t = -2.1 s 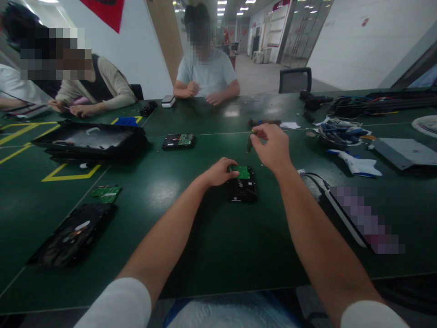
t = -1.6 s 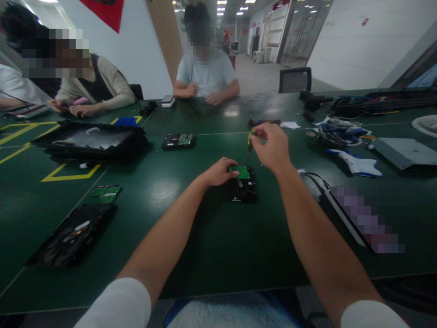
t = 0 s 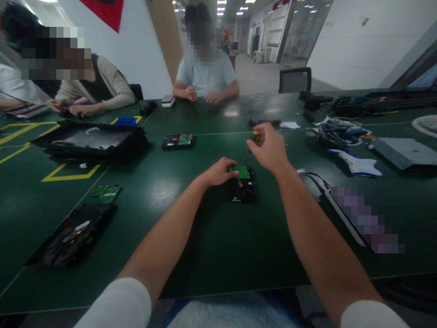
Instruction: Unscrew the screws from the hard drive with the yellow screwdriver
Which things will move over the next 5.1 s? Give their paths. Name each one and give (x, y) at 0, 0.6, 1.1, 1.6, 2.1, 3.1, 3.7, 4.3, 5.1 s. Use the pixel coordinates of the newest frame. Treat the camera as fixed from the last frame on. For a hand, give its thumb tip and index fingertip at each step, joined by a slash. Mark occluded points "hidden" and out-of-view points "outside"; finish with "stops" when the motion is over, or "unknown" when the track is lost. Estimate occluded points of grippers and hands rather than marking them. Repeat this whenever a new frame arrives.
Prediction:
yellow and black screwdriver: (251, 148) (263, 142) (272, 159) (279, 183) (280, 191) hidden hidden (282, 189) (282, 188)
black hard drive with green circuit board: (242, 184) (242, 184) (242, 184) (242, 184) (242, 184) (242, 184) (242, 184) (235, 184) (229, 178)
left hand: (238, 173)/(238, 164) (237, 169)/(237, 163) (226, 156)/(226, 160) (221, 156)/(223, 161) (221, 152)/(223, 159) (221, 168)/(221, 168) (256, 197)/(244, 175) (246, 200)/(229, 172) (208, 181)/(222, 160)
right hand: (249, 141)/(253, 130) (259, 133)/(258, 123) (264, 127)/(258, 133) (272, 160)/(270, 163) (264, 162)/(265, 163) (263, 162)/(262, 163) (264, 164)/(263, 163) (270, 160)/(270, 162) (270, 160)/(271, 162)

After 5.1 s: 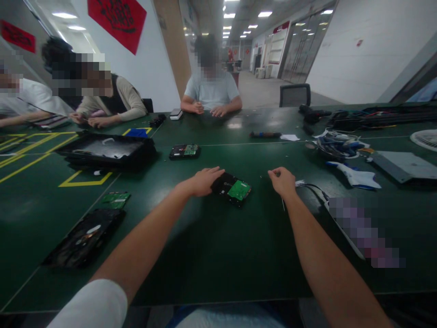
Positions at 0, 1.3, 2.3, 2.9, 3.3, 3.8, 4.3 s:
yellow and black screwdriver: (282, 199) (282, 199) hidden hidden hidden hidden (264, 170)
black hard drive with green circuit board: (231, 188) (236, 181) (241, 182) stops
left hand: (211, 190)/(225, 171) (233, 198)/(233, 173) (242, 199)/(235, 175) (241, 196)/(239, 178) unknown
right hand: (270, 171)/(271, 173) (271, 174)/(270, 174) (269, 176)/(270, 177) (244, 178)/(243, 179) (242, 178)/(242, 180) (244, 179)/(241, 180) (264, 171)/(259, 161)

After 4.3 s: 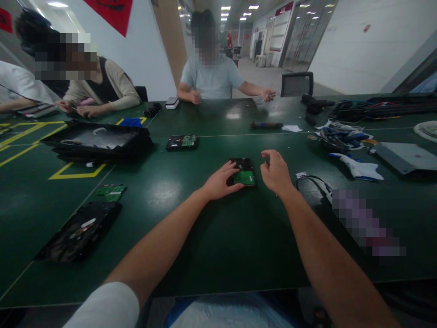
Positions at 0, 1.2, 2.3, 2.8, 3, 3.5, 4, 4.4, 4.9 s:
yellow and black screwdriver: (267, 161) (277, 156) (258, 154) stops
right hand: (267, 163)/(262, 152) (273, 157)/(281, 138) (253, 158)/(266, 138) stops

